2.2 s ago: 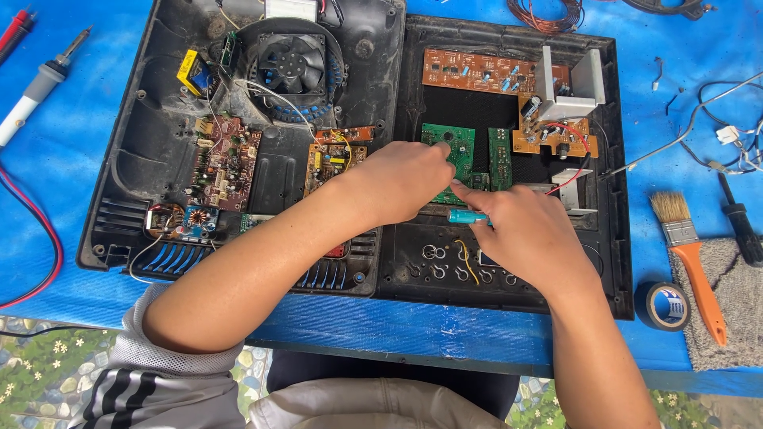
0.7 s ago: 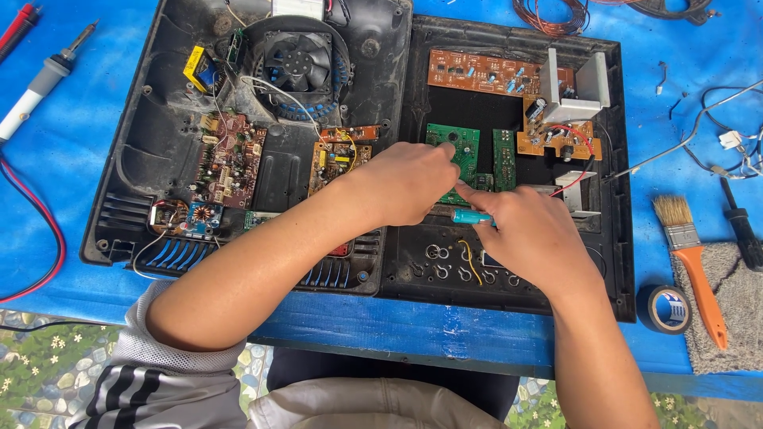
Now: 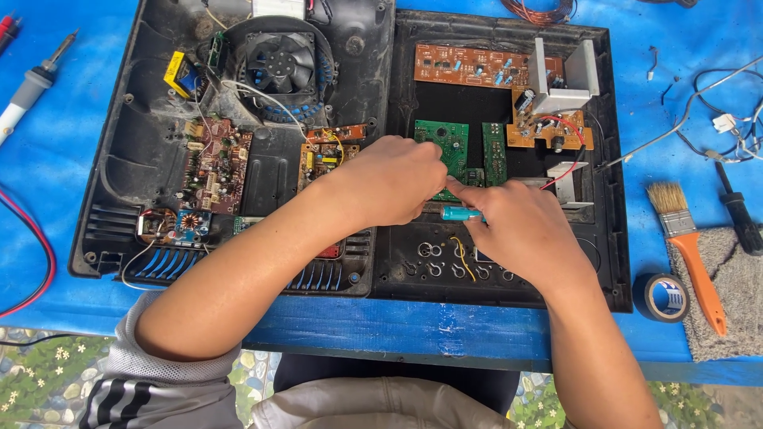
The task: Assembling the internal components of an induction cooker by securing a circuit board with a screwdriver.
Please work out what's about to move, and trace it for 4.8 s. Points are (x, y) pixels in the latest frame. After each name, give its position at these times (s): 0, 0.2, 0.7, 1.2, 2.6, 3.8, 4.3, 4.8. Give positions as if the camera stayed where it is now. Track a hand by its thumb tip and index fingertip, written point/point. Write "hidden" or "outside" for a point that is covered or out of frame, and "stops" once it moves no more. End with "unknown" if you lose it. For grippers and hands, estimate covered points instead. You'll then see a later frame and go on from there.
left hand: (414, 199)/(412, 198) (413, 197)/(409, 199) (415, 192)/(409, 194) (419, 192)/(410, 194) (413, 184)/(417, 191) (419, 184)/(417, 195) (422, 196)/(424, 194) (425, 199)/(425, 195)

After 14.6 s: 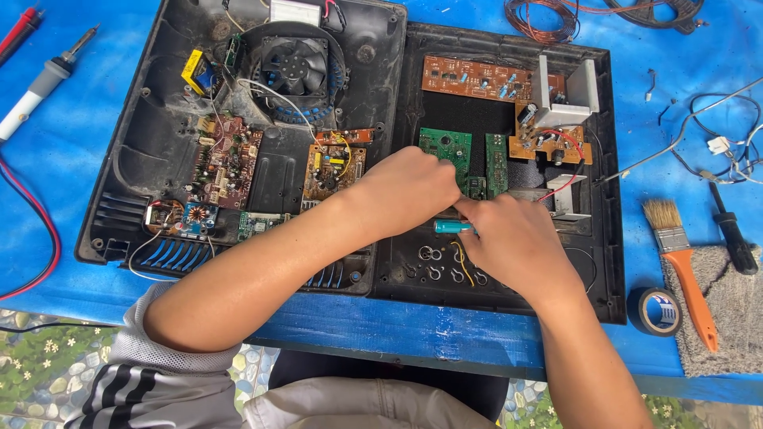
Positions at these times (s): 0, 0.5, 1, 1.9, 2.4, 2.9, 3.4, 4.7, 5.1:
left hand: (428, 186)/(425, 196) (418, 193)/(421, 191) (424, 194)/(424, 188) (428, 192)/(423, 192) (426, 190)/(425, 188) (424, 198)/(425, 191) stops

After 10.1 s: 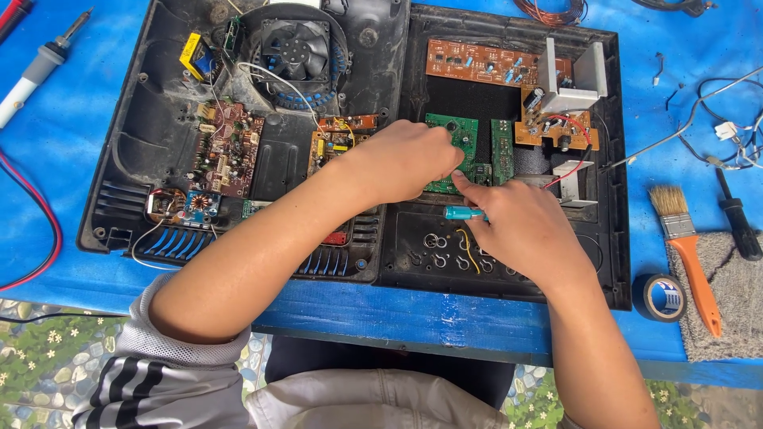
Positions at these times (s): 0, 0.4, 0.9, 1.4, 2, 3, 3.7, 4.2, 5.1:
teal tester screwdriver: (470, 213) (472, 211) (573, 159) (519, 162) (493, 162) (489, 147) (493, 139) (491, 138) (487, 146)
left hand: (420, 173)/(427, 174) (420, 171)/(429, 173) (417, 172)/(427, 172) (442, 157)/(449, 144) (435, 169)/(428, 164) (433, 171)/(425, 172) stops
right hand: (474, 217)/(462, 199) (469, 210)/(457, 190) (556, 157)/(535, 156) (507, 155)/(499, 164) (480, 155)/(492, 136) (469, 156)/(471, 142) (480, 149)/(495, 121) (478, 151)/(489, 130) (469, 161)/(483, 139)

